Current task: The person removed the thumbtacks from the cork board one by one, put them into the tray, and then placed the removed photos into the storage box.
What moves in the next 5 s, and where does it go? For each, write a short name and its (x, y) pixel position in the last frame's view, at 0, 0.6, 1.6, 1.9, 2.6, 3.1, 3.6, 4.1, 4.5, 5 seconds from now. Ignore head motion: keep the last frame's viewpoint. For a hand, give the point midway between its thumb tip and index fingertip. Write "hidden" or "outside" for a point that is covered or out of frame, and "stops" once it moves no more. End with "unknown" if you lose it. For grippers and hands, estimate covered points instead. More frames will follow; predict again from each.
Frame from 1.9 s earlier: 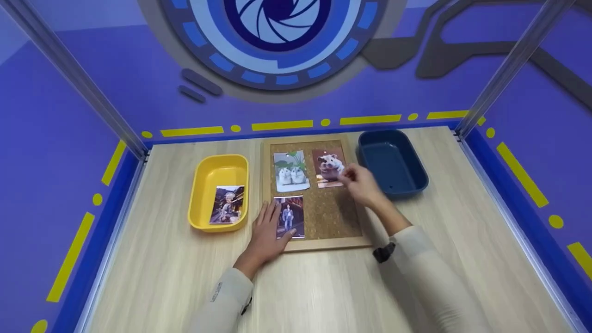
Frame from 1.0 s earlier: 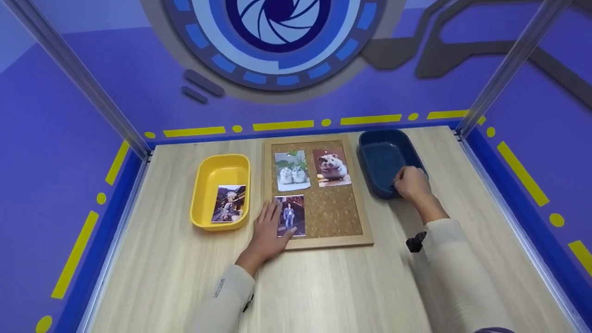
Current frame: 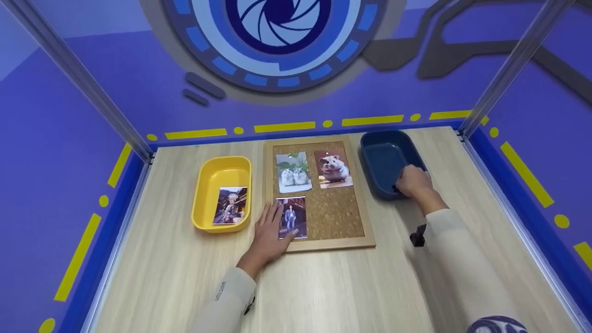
left hand: (293, 220) (293, 220) (293, 220) (293, 220) (292, 219) (290, 219) (289, 220) (249, 217) (212, 213) (207, 215)
right hand: (405, 186) (388, 171) (320, 214) (307, 218) (302, 220) stops

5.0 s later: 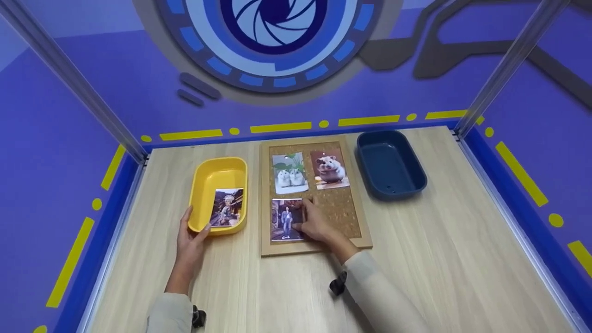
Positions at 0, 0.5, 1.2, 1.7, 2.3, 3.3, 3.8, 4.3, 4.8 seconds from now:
photo of a person in blue: (287, 220) (287, 219) (287, 219) (288, 222) (288, 222) (288, 213) (267, 200) (240, 202) (229, 205)
right hand: (297, 220) (298, 222) (298, 222) (300, 219) (300, 219) (302, 206) (284, 195) (258, 196) (243, 197)

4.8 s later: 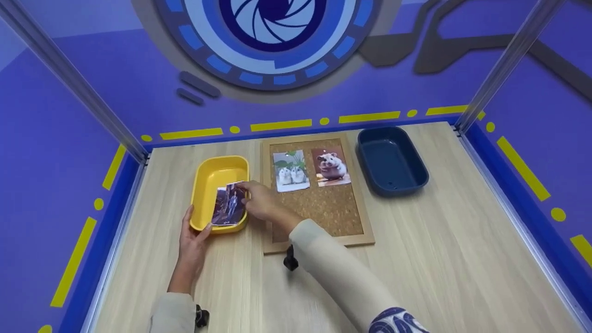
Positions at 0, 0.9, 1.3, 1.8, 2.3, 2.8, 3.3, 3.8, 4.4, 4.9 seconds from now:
left hand: (206, 216) (205, 216) (205, 215) (204, 216) (203, 219) (234, 213) (277, 209) (307, 200) (324, 179) (325, 179)
right hand: (245, 196) (241, 199) (282, 187) (332, 196) (339, 203) (343, 201) (346, 198) (346, 198) (345, 195) (341, 190)

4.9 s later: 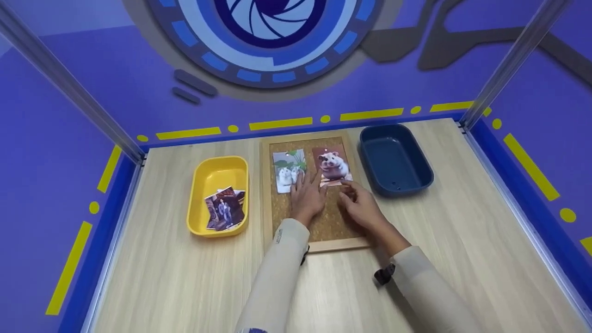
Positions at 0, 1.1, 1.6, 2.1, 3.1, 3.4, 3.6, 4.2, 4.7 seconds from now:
right hand: (343, 191) (333, 165) (329, 156) stops

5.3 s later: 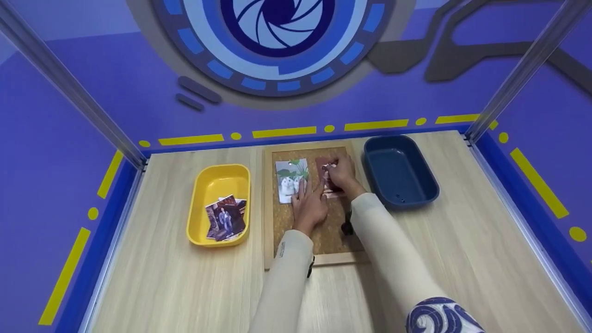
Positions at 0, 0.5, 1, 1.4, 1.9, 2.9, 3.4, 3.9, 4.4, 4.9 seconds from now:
small thumbtack: (330, 160) (331, 160) (331, 160) (333, 161) (346, 164) (397, 189) hidden hidden hidden hidden
right hand: (332, 168) (332, 169) (334, 168) (334, 167) (348, 171) (403, 194) (401, 195) (393, 179) (359, 186) (340, 196)

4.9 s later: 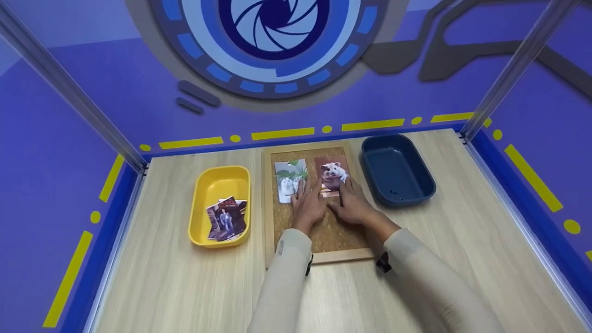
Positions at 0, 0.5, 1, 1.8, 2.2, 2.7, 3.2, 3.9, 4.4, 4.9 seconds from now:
left hand: (325, 189) (322, 187) (319, 188) (205, 212) (198, 225) (208, 228) stops

